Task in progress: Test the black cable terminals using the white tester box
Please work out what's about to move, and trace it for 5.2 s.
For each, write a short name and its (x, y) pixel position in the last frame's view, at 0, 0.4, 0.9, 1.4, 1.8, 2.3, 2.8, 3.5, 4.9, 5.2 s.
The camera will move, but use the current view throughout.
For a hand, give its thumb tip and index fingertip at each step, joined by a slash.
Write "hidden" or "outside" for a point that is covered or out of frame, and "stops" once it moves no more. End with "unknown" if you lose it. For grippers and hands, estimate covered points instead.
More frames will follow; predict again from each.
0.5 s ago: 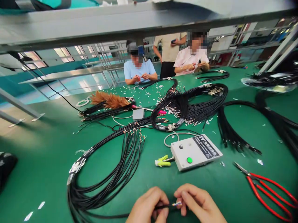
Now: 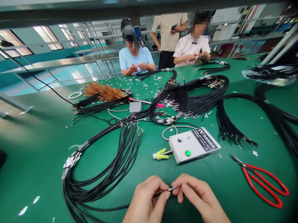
black cable: (107, 209) (108, 209) (108, 213) (107, 212) (107, 212) (105, 213) (116, 220) (96, 199) (101, 196) (95, 200)
left hand: (168, 190)/(170, 200) (163, 189)/(166, 200) (164, 188)/(164, 198) (165, 186)/(162, 186) (163, 179)/(161, 183) (164, 179)/(163, 179) (157, 181)/(161, 186) (146, 159)/(148, 164) (148, 157)/(148, 163) (141, 160)/(141, 165)
right hand: (181, 183)/(172, 188) (175, 183)/(173, 191) (174, 184)/(170, 191) (163, 184)/(162, 188) (161, 182)/(164, 191) (162, 181)/(164, 191) (169, 180)/(165, 181) (162, 154)/(164, 155) (195, 166)/(192, 169) (193, 173)/(190, 170)

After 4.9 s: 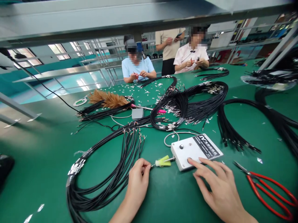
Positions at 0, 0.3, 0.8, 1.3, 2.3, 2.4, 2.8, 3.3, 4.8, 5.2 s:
black cable: (105, 204) (99, 208) hidden hidden hidden hidden hidden hidden hidden hidden
black cable: hidden hidden hidden hidden (107, 217) (108, 217) (108, 215) (109, 219) (103, 222) outside
left hand: (150, 164)/(151, 170) (144, 167)/(144, 172) unknown
right hand: (198, 173)/(194, 176) (196, 181)/(193, 178) unknown

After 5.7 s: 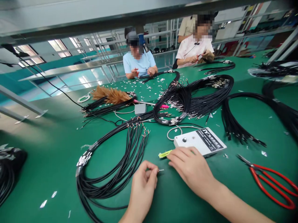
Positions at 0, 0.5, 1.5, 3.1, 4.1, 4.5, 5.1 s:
black cable: (109, 208) (109, 202) (114, 197) hidden hidden hidden hidden
left hand: (160, 167)/(157, 174) (157, 155)/(154, 160) (158, 154)/(157, 158) unknown
right hand: (169, 161)/(168, 164) (170, 152)/(168, 155) (201, 166)/(197, 169) (196, 192)/(192, 192) (177, 183)/(180, 191) (171, 176)/(173, 184) (169, 180)/(170, 188)

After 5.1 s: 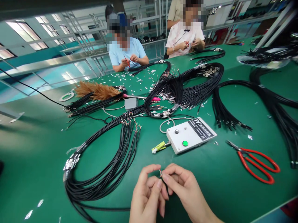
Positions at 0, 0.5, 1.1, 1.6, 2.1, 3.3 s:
black cable: (107, 209) (106, 214) (101, 217) (101, 216) (102, 218) (91, 218)
left hand: (162, 178)/(160, 169) (166, 170)/(164, 171) (159, 165)/(156, 173) (165, 174)/(163, 169) (157, 167)/(156, 173) (150, 150)/(148, 153)
right hand: (161, 174)/(162, 181) (164, 173)/(166, 182) (159, 176)/(158, 166) (161, 175)/(159, 181) (167, 172)/(164, 173) (162, 144)/(163, 149)

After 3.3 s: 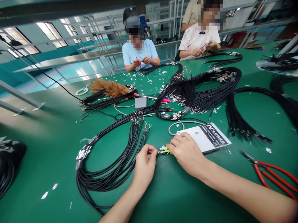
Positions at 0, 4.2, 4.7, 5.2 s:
black cable: (102, 207) (145, 153) stops
black cable: hidden (136, 210) (128, 210) (123, 210)
right hand: (171, 145)/(172, 151) (196, 185)/(186, 191) (184, 183)/(180, 190) (186, 181)/(179, 187)

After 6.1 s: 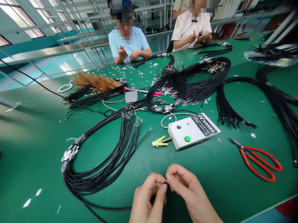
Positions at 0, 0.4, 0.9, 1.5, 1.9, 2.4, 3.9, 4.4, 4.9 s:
black cable: (109, 208) (108, 207) (107, 206) (107, 211) (107, 210) (107, 209) (105, 218) (94, 209) (98, 204)
left hand: (168, 182)/(168, 187) (165, 179)/(164, 183) (163, 178)/(161, 174) (163, 172)/(160, 177) (161, 174)/(159, 178) (169, 177)/(168, 177) (152, 163)/(152, 171) (148, 145)/(147, 150) (150, 143)/(150, 148)
right hand: (168, 173)/(167, 179) (167, 178)/(165, 174) (163, 175)/(163, 181) (163, 174)/(164, 183) (164, 174)/(165, 184) (162, 177)/(163, 185) (164, 159)/(163, 163) (163, 142)/(165, 144) (163, 140)/(164, 143)

